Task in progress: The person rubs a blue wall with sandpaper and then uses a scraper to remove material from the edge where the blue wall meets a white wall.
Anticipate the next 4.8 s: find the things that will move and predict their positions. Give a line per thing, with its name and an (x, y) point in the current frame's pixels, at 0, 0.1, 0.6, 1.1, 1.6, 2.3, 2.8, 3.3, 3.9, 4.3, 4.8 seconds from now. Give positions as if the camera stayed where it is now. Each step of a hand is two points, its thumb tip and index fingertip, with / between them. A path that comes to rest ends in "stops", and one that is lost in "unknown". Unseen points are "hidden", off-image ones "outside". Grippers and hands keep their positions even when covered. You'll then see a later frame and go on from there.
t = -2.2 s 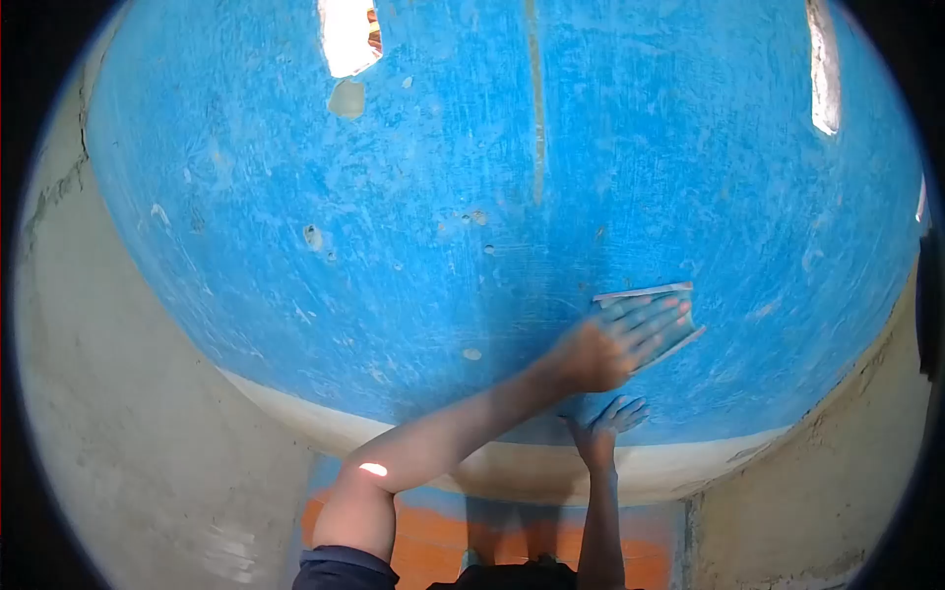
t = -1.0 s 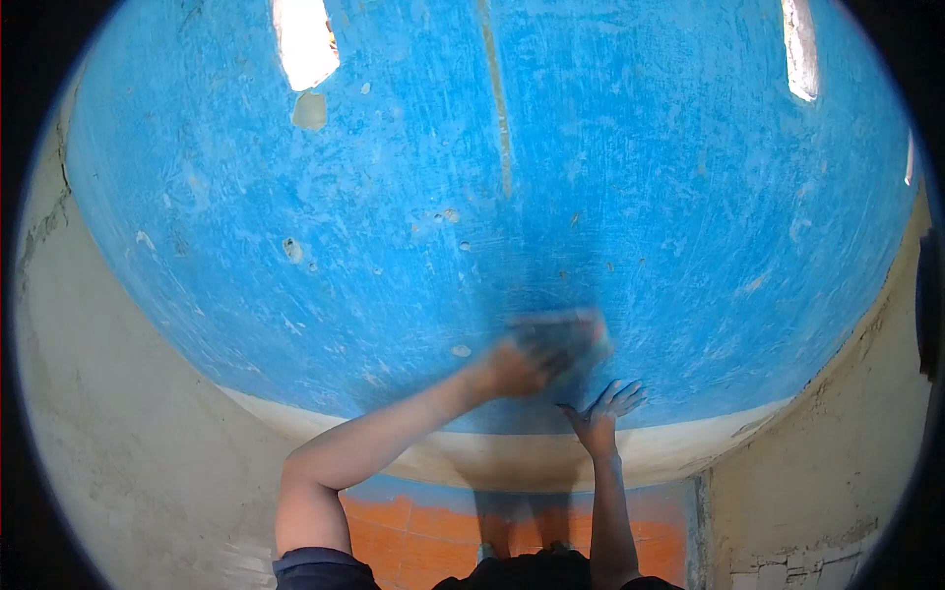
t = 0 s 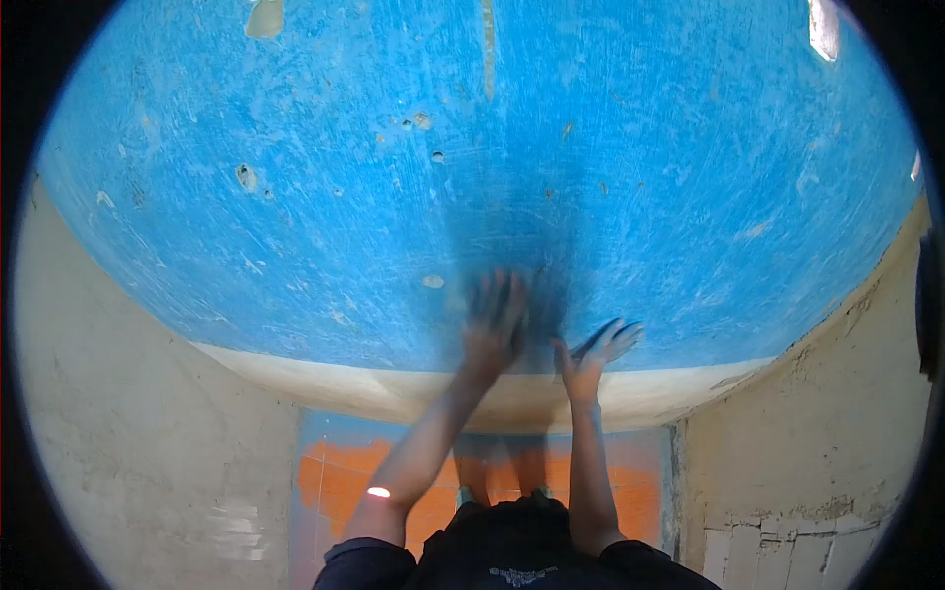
folded sheet of sandpaper: (492, 302) (496, 360) (498, 321) (548, 331) (596, 346) (615, 314) (642, 326) (655, 342) (711, 291) (689, 323) (713, 298)
left hand: (518, 310)/(515, 279) (514, 372)/(516, 352) (534, 329)/(524, 300) (575, 347)/(570, 324) (614, 357)/(613, 333) (635, 336)/(642, 308) (652, 349)/(661, 322) (655, 363)/(674, 341) (709, 318)/(730, 289) (685, 347)/(706, 327) (705, 318)/(729, 307)
right hand: (552, 339)/(626, 319) (569, 331)/(649, 324) (592, 336)/(646, 326) (658, 329)/(699, 341) (675, 332)/(707, 347) (703, 345)/(706, 358) (700, 363)/(695, 365) (703, 378)/(692, 369) (705, 377)/(696, 367) (703, 372)/(695, 364) (700, 369)/(700, 363)

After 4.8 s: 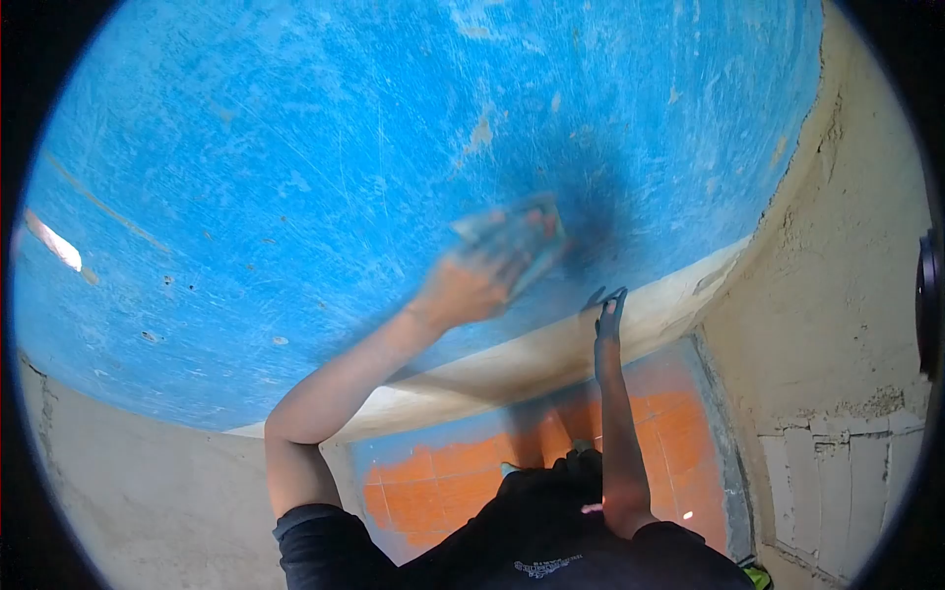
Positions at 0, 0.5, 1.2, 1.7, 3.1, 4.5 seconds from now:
folded sheet of sandpaper: (514, 239) (493, 231) (226, 92) (270, 147) (141, 246) (223, 391)
left hand: (515, 268)/(548, 238) (497, 263)/(530, 235) (275, 124)/(272, 88) (302, 184)/(309, 131) (181, 244)/(164, 228) (236, 383)/(220, 375)
right hand: (612, 303)/(625, 288) (550, 311)/(597, 271) (552, 309)/(599, 272) (560, 307)/(601, 273) (571, 306)/(600, 274) (278, 376)/(285, 363)

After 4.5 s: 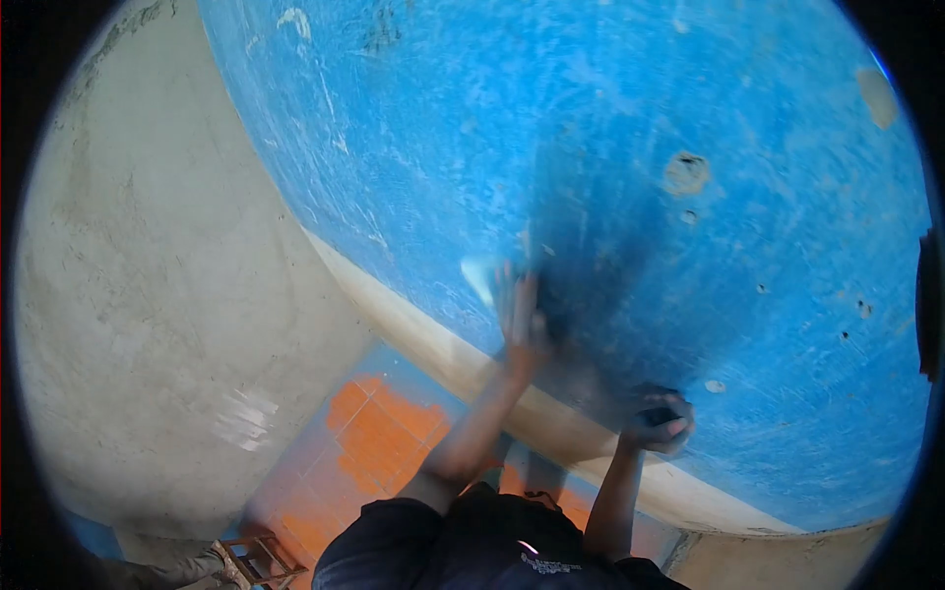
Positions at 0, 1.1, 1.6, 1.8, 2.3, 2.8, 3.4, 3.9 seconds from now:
folded sheet of sandpaper: (499, 286) (477, 263) (477, 316) (457, 273) (496, 312) (501, 370) (504, 368) (514, 384)
left hand: (536, 304)/(526, 270) (517, 296)/(504, 260) (506, 334)/(495, 310) (496, 291)/(484, 263) (525, 337)/(518, 311) (523, 388)/(519, 370) (529, 384)/(525, 370) (534, 402)/(533, 390)
right hand: (678, 415)/(677, 398) (683, 414)/(690, 395) (683, 412)/(690, 394) (683, 411)/(689, 393) (683, 412)/(689, 393) (683, 409)/(689, 391) (669, 404)/(676, 385) (662, 400)/(670, 384)

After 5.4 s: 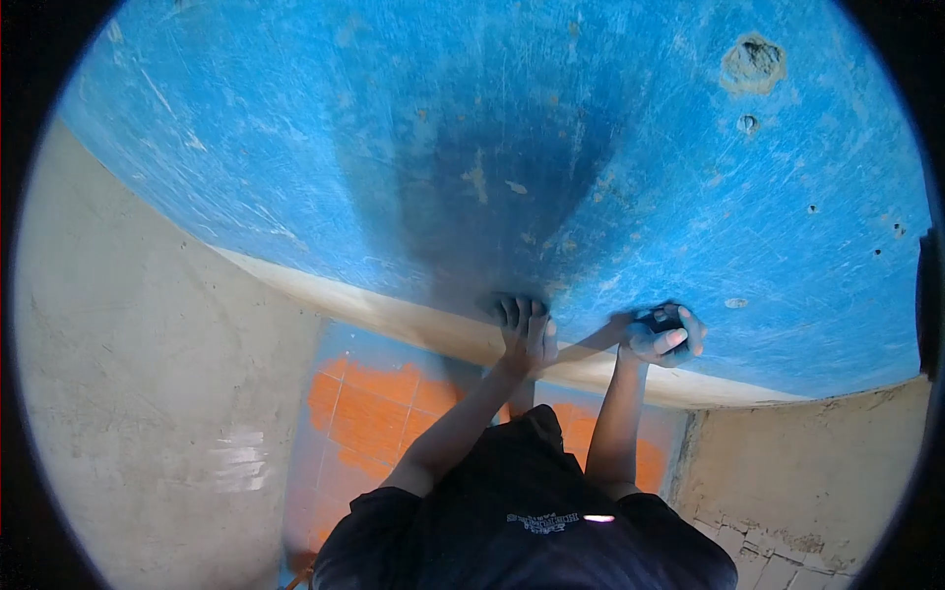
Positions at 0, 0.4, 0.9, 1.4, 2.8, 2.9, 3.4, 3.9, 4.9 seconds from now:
folded sheet of sandpaper: (514, 310) (508, 334) (506, 322) (483, 269) (490, 234) (488, 212) (448, 219) (437, 261) (431, 298)
left hand: (546, 319)/(539, 301) (528, 348)/(526, 331) (526, 329)/(519, 315) (523, 280)/(499, 246) (543, 235)/(508, 183) (533, 222)/(500, 171) (472, 212)/(472, 176) (435, 255)/(411, 230) (432, 288)/(400, 270)

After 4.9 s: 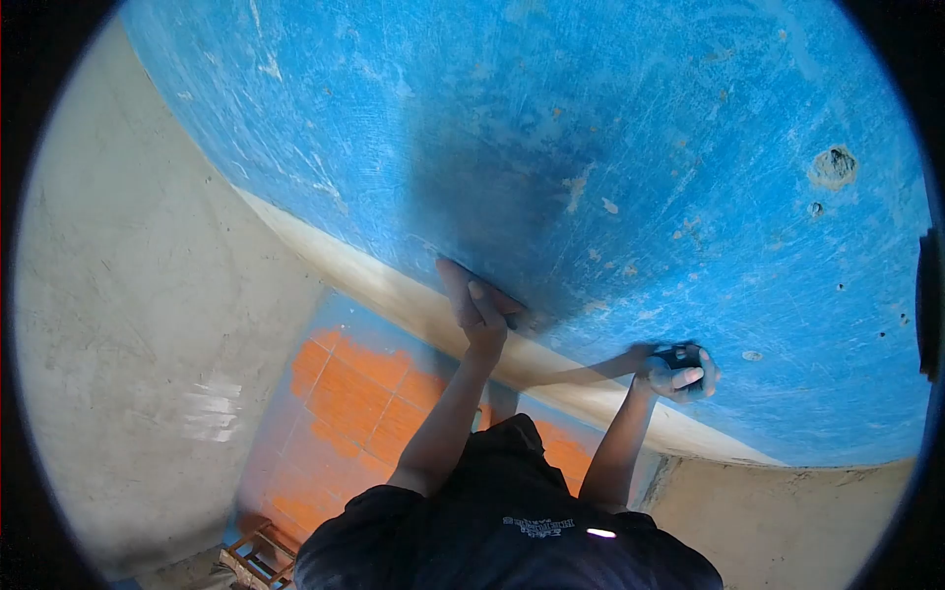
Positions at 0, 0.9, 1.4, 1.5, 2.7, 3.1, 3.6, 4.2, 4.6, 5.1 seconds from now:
folded sheet of sandpaper: (472, 291) (518, 318) (541, 334) (550, 316) (546, 358) (546, 359) (553, 356) (618, 351) (609, 367) (619, 363)
left hand: (477, 280)/(445, 256) (535, 318)/(527, 292) (557, 332)/(541, 299) (567, 319)/(542, 287) (555, 363)/(555, 361) (553, 361)/(553, 359) (564, 361)/(566, 355) (625, 353)/(618, 337) (621, 369)/(620, 358) (635, 363)/(627, 343)
right hand: (700, 373)/(703, 355) (702, 369)/(706, 352) (704, 366)/(707, 353) (702, 366)/(706, 353) (700, 369)/(703, 356) (699, 367)/(702, 356) (725, 385)/(727, 368) (775, 414)/(768, 395) (781, 408)/(769, 394) (772, 412)/(762, 398)

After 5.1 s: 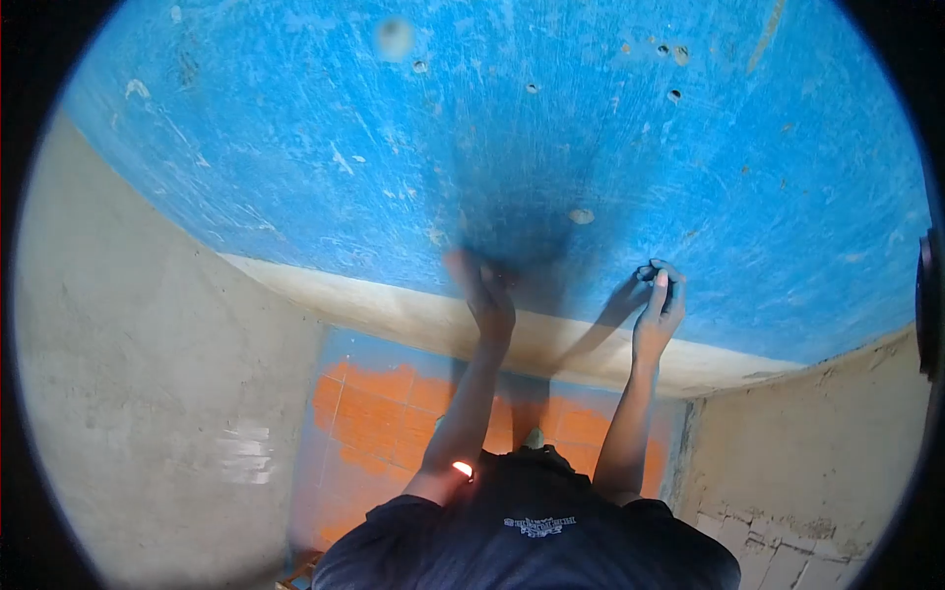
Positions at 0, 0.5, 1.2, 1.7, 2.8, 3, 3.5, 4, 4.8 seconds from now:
folded sheet of sandpaper: (475, 276) (420, 258) (417, 247) (403, 239) (411, 243) (419, 262) (438, 289) (457, 303) (434, 280)
left hand: (487, 271)/(481, 257) (431, 257)/(401, 241) (430, 246)/(412, 224) (416, 236)/(393, 217) (419, 239)/(394, 219) (427, 255)/(405, 236) (445, 285)/(426, 268) (464, 304)/(458, 291) (446, 282)/(432, 268)
right hand: (666, 274)/(653, 265) (590, 271)/(584, 264) (562, 260)/(561, 249) (558, 261)/(563, 250) (569, 265)/(579, 255) stops

